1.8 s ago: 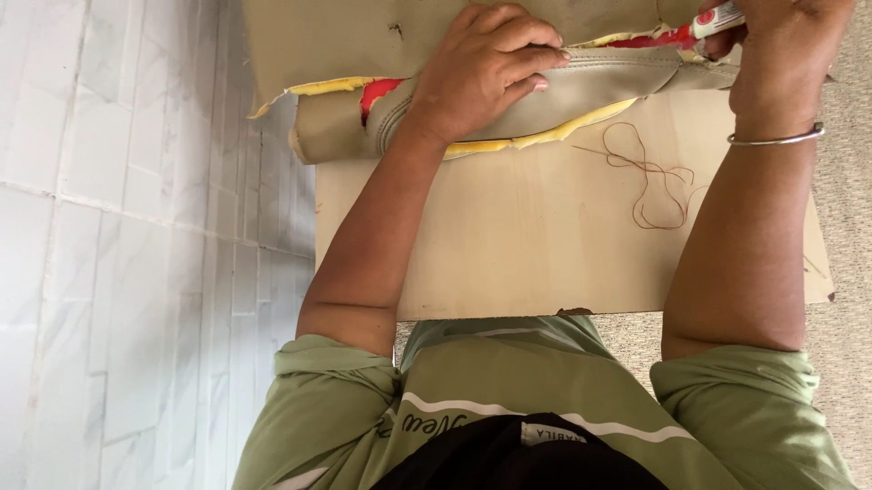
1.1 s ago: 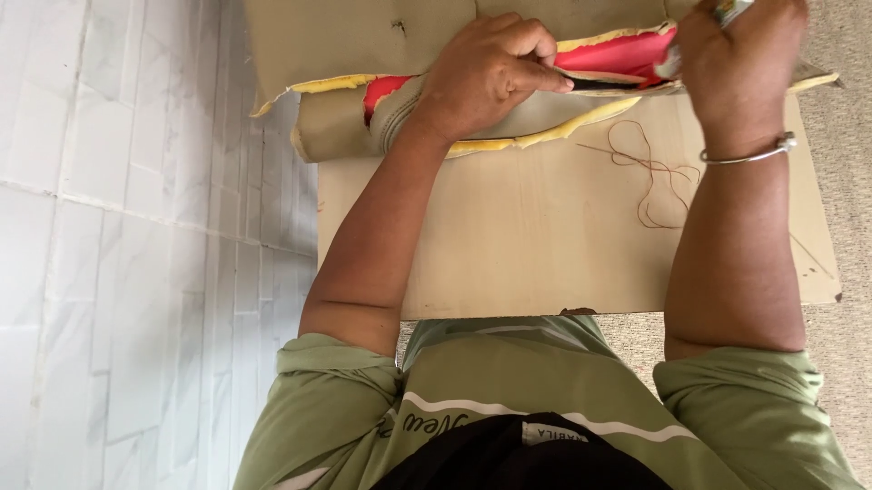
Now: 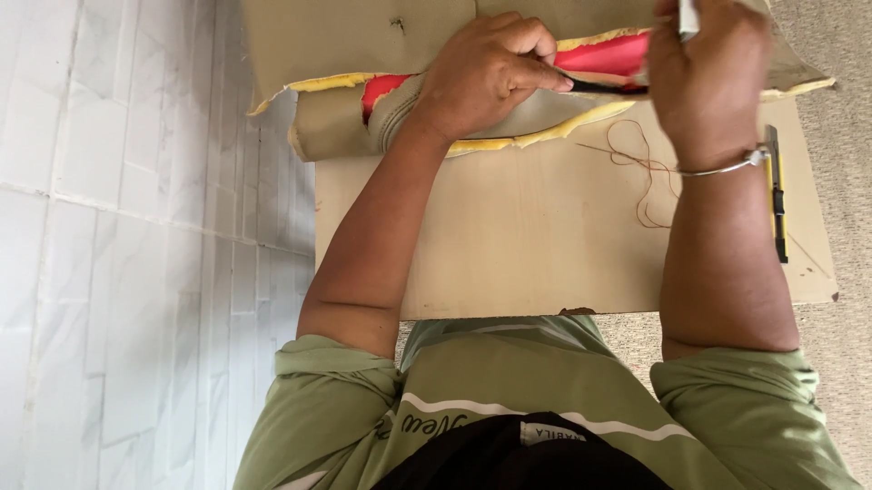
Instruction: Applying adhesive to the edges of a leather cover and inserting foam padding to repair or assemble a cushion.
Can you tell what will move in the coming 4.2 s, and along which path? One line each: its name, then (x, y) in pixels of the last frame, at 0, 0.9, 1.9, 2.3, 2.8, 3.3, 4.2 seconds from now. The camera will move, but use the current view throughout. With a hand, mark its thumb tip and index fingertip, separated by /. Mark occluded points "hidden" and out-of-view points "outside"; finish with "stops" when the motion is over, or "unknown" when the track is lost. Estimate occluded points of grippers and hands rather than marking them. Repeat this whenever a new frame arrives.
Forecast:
beige leather cushion cover: (572, 93) (570, 96) (575, 73) (577, 68) (568, 70) (573, 65) (618, 56)
glue tube with red nozzle: (681, 30) (651, 41) (588, 155) (579, 164) stops
left hand: (552, 65)/(567, 88) (546, 62)/(566, 88) (546, 62)/(543, 67) (547, 58)/(545, 55) (546, 63)/(536, 68) (542, 63)/(567, 42) (613, 43)/(588, 43)
right hand: (679, 8)/(671, 14) (653, 5)/(659, 23) (642, 110)/(639, 121) (654, 56)/(661, 48) (629, 59)/(654, 50) (640, 41)/(655, 41) (630, 53)/(649, 41)

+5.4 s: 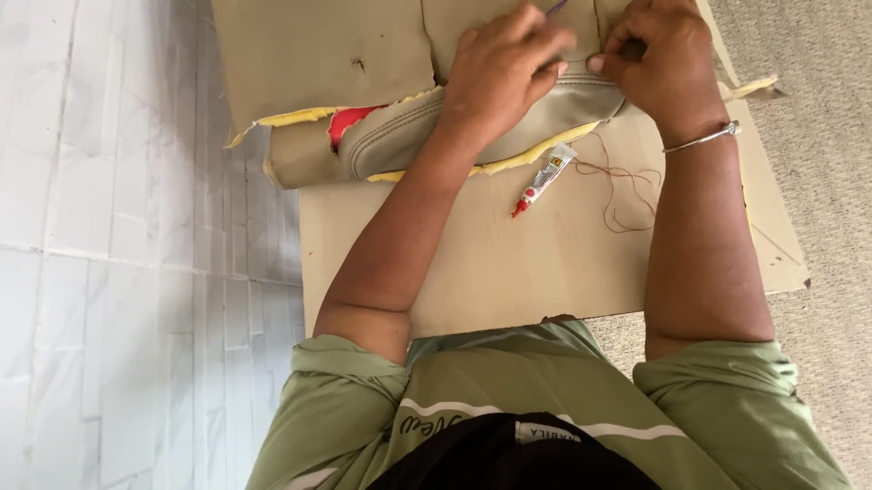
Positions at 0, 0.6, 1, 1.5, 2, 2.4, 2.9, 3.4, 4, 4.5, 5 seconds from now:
beige leather cushion cover: (565, 78) (566, 85) (566, 83) (565, 86) (528, 84) (513, 88) (494, 94) (497, 89) (518, 105) (529, 99) (507, 87)
left hand: (560, 67)/(554, 62) (558, 64)/(558, 66) (560, 64)/(559, 63) (560, 68)/(555, 56) (502, 80)/(478, 78) (492, 76)/(473, 79) (471, 111)/(444, 95) (466, 89)/(441, 96) (503, 90)/(514, 82) (524, 77)/(518, 50) (494, 85)/(484, 37)
right hand: (593, 69)/(612, 60) (612, 68)/(627, 64) (609, 68)/(626, 55) (590, 59)/(601, 55) (593, 58)/(605, 52) (548, 61)/(545, 39) (525, 57)/(515, 29) (530, 51)/(522, 27) (530, 44)/(522, 22) (540, 44)/(541, 11) (530, 49)/(527, 22)

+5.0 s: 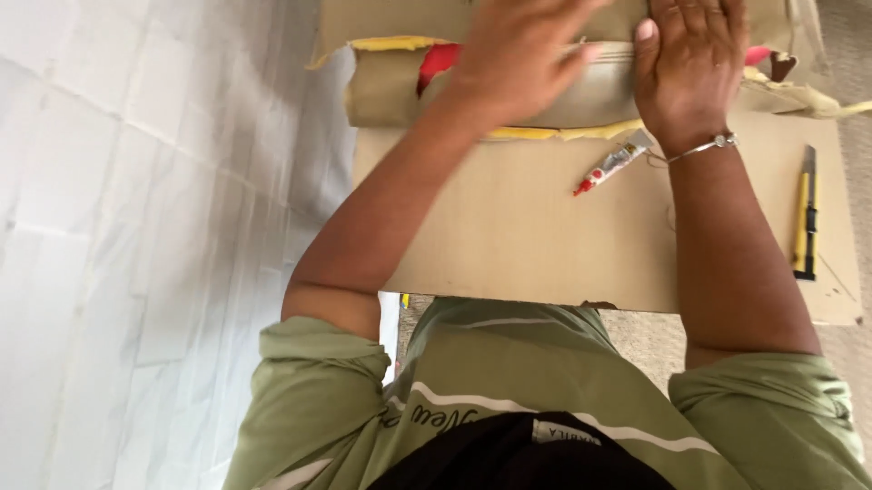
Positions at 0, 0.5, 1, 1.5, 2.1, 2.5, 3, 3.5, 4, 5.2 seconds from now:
beige leather cushion cover: (606, 61) (539, 72) (528, 74) (520, 70) (508, 65) (509, 58) (511, 53) (522, 70) (563, 70) (610, 60)
left hand: (599, 54)/(604, 1) (536, 49)/(505, 57) (506, 81)/(490, 58) (505, 51)/(477, 63) (452, 81)/(439, 63) (446, 56)/(433, 63) (467, 52)/(475, 56) outside (560, 37)/(570, 33) (598, 48)/(577, 43)
right hand: (647, 23)/outside (539, 42)/(551, 30) (529, 51)/(539, 27) (533, 44)/(549, 24) (528, 39)/(518, 14) (529, 39)/(517, 18) (529, 37)/(517, 19) (531, 44)/(525, 33) (550, 49)/(578, 34) (676, 69)/(684, 48)

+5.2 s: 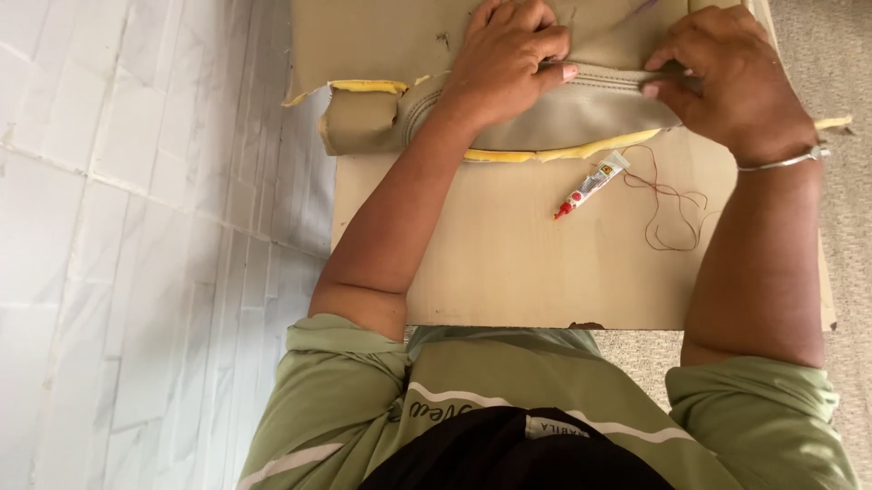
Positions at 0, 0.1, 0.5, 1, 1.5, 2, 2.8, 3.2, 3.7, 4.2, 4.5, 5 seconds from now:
left hand: (571, 68)/(550, 63) (571, 68)/(549, 63) (568, 65)/(602, 47) (567, 60)/(613, 38) (564, 67)/(604, 55) stops
right hand: (647, 86)/(654, 66) (649, 71)/(657, 72) (650, 59)/(656, 65) (671, 61)/(672, 62) (667, 63)/(672, 60) (630, 39)/(647, 45) (668, 89)/(687, 77) (667, 76)/(690, 74) (672, 75)/(677, 47) (674, 75)/(670, 51) (675, 76)/(669, 66) (664, 76)/(673, 61)

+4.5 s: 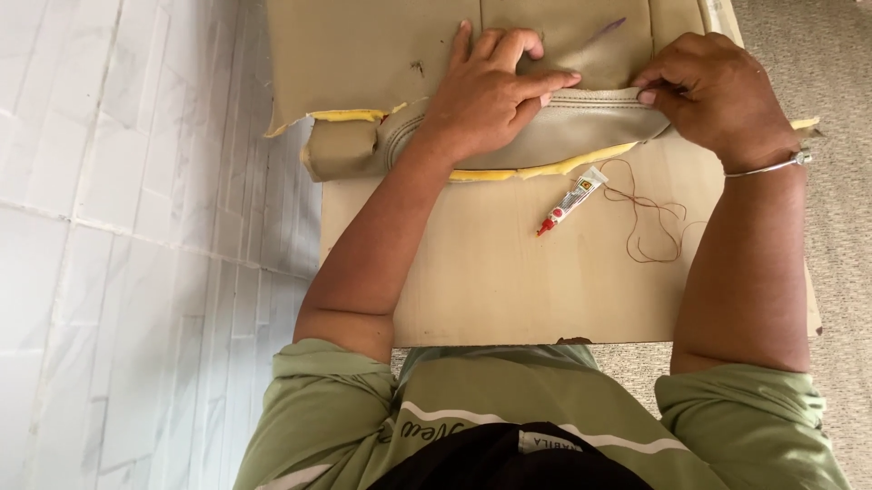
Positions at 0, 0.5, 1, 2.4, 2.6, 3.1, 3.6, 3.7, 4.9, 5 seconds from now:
beige leather cushion cover: (565, 105) (567, 102) (568, 101) (558, 100) (554, 105) (520, 100) (504, 106) (505, 104) (523, 103) (525, 104)
left hand: (542, 92)/(573, 78) (542, 90)/(574, 77) (546, 92)/(577, 76) (544, 92)/(535, 81) (545, 92)/(536, 80) (475, 74)/(455, 51) (445, 69)/(450, 66) (440, 70)/(448, 81) (500, 80)/(507, 72) (496, 79)/(505, 78)
right hand: (646, 94)/(639, 85) (636, 94)/(643, 80) (633, 90)/(641, 76) (577, 59)/(579, 28) (568, 57)/(569, 26) (569, 57)/(567, 30) (538, 43)/(540, 13) (540, 42)/(560, 10) (542, 68)/(546, 60) (545, 98)/(542, 71)

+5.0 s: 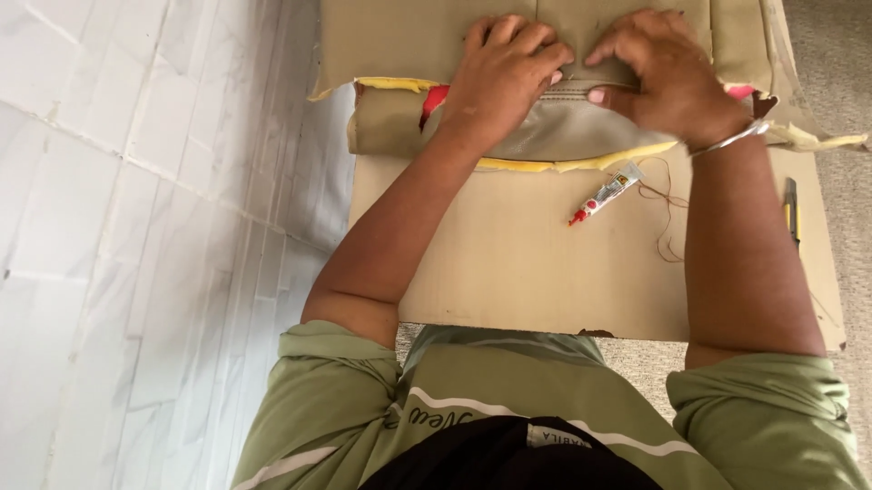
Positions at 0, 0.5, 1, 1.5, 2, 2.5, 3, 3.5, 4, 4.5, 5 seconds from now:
beige leather cushion cover: (572, 95) (580, 95) (600, 102) (592, 104) (562, 70) (582, 164) (572, 172) (575, 175) (567, 182) (564, 192) (550, 163)
glue tube with red nozzle: (605, 195) (605, 195) (601, 213) (740, 198) (761, 233) (761, 233) (761, 233) (761, 233) (761, 233) (761, 233) (754, 218)
reddish-brown thread: (666, 207) (666, 207) (695, 201) (715, 256) (729, 266) stops
left hand: (547, 67)/(557, 67) (557, 76)/(566, 66) (557, 69)/(565, 60) (556, 72)/(565, 59) (528, 89)/(536, 50) unknown
right hand: (593, 91)/(593, 64) (610, 116)/(605, 57) (641, 219)/(608, 206) (740, 220)/(759, 213) (606, 170)/(595, 145) (566, 217)/(542, 176) (569, 232)/(516, 212) (572, 237)/(515, 213) (564, 242)/(519, 216) (794, 238)/(782, 228) (735, 218)/(769, 212)

